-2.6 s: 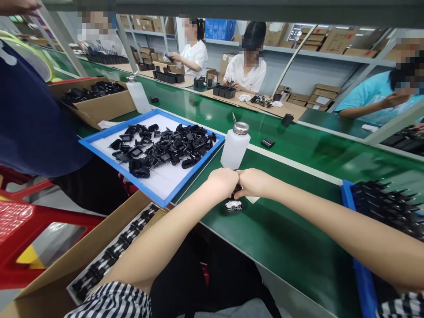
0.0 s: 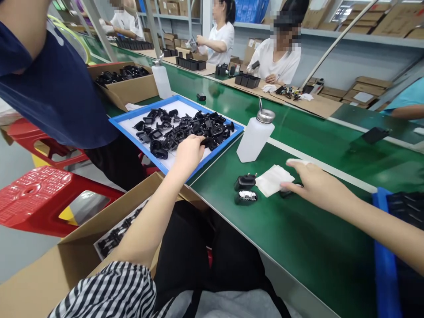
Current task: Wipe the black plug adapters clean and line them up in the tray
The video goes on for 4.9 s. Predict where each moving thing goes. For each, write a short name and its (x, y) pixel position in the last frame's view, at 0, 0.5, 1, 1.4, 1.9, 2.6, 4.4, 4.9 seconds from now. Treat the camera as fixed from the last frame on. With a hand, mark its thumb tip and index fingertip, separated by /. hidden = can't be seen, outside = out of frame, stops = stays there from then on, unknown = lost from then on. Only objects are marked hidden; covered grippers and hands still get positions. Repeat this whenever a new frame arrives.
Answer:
black plug adapter: (246, 197) (247, 194) (248, 194) (249, 195) (256, 194) (246, 192) outside hidden
black plug adapter: (286, 192) (292, 189) (297, 187) stops
left hand: (205, 148)/(209, 142) (247, 198)/(248, 181) (246, 201)/(247, 188) (246, 201)/(246, 193) (246, 199)/(246, 195) (243, 200)/(241, 186) (213, 227)/(213, 223) (210, 210)/(218, 213)
right hand: (279, 185)/(282, 171) (259, 194)/(257, 187) (249, 201)/(246, 185) (252, 200)/(251, 190) (254, 200)/(258, 196) (256, 202)/(256, 194) outside (283, 139)/(293, 133)

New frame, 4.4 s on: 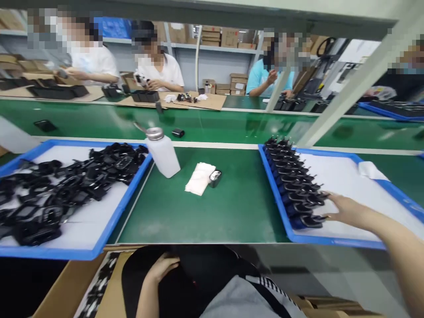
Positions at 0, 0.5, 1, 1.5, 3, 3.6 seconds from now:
black plug adapter: (178, 133) (178, 133) (192, 127) (228, 180) (193, 199) (193, 199)
white wiping cloth: (200, 178) (200, 178) (200, 178) (200, 178) (202, 176) (190, 170)
left hand: (179, 256)/(177, 253) (171, 241)/(182, 236) (167, 237)/(179, 235) (175, 245)/(187, 242) unknown
right hand: (318, 210)/(316, 197) (194, 143)/(199, 135) (195, 136)/(196, 124) (227, 187)/(224, 168) (207, 177)/(209, 173) (193, 166)/(188, 167)

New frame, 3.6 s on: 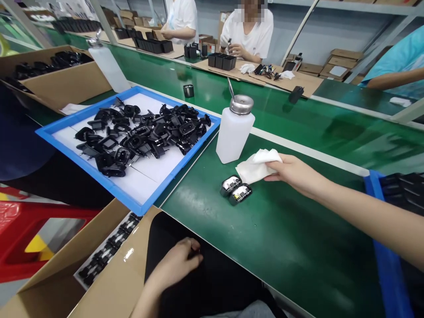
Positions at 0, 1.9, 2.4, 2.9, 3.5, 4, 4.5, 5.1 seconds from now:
black plug adapter: (231, 185) hidden hidden (224, 173) (231, 174) (231, 172) (236, 168) (233, 172)
white wiping cloth: (257, 165) hidden hidden (286, 174) stops
left hand: (200, 257)/(202, 250) (219, 176)/(229, 171) unknown

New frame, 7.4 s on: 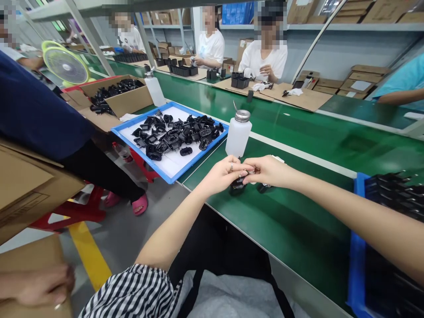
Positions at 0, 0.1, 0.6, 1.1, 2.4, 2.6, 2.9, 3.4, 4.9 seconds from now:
black plug adapter: (237, 185) (237, 183) (238, 185) (240, 182) (243, 186) (241, 186) (243, 192) (240, 192) (234, 180)
left hand: (243, 170)/(251, 169) (231, 167)/(240, 159) (237, 193)/(235, 178) (239, 188)/(238, 179) (239, 190)/(234, 182) (239, 190)/(233, 188) (238, 192)/(235, 189) (242, 191)/(239, 186) (238, 190)/(234, 160)
right hand: (243, 181)/(248, 177) (242, 181)/(244, 175) (243, 189)/(238, 181) (244, 186)/(242, 181) (243, 187)/(241, 183) (244, 187)/(242, 184) (243, 192)/(244, 188) (243, 190)/(241, 184) (236, 195)/(246, 165)

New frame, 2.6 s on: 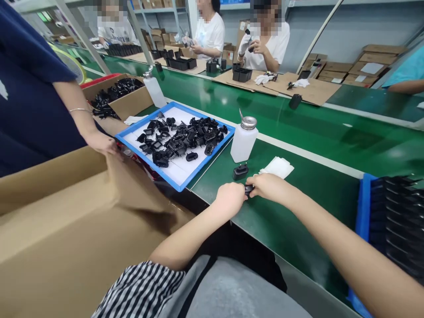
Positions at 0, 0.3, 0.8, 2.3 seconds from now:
black plug adapter: (248, 189) (250, 195) (248, 194) (242, 184)
left hand: (247, 195)/(241, 193) (246, 198)/(243, 194) (250, 197)/(247, 191) (246, 196)/(241, 166)
right hand: (252, 193)/(250, 189) (251, 198)/(252, 193) (251, 196)/(248, 189) (245, 202)/(253, 170)

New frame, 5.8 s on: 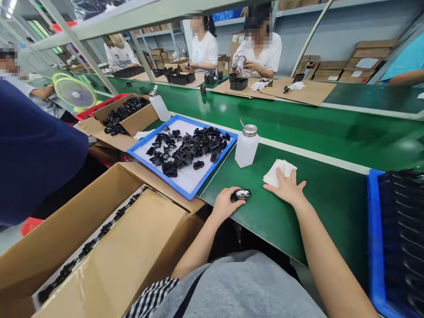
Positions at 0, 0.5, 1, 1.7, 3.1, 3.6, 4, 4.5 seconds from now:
black plug adapter: (241, 194) (244, 192) (249, 191) (242, 192) (250, 192) (250, 190) (251, 190) (254, 190)
white wiping cloth: (280, 173) (247, 184) (276, 178) (255, 188) (293, 189) stops
black pronged adapter cap: (198, 164) (198, 164) (198, 164) (198, 164) (205, 165) (253, 185) (251, 188) (254, 188)
left hand: (243, 200)/(241, 189) (247, 195)/(246, 190) (251, 197)/(247, 186) (250, 197)/(246, 190) (202, 171)/(204, 167) (242, 191)/(244, 179) (249, 196)/(249, 185) (245, 196)/(244, 189)
right hand: (264, 181)/(276, 168) (253, 185)/(246, 181) (287, 180)/(280, 174) (254, 196)/(247, 189) (274, 180)/(266, 178) (254, 189)/(251, 183) (251, 195)/(249, 183) (251, 196)/(250, 188)

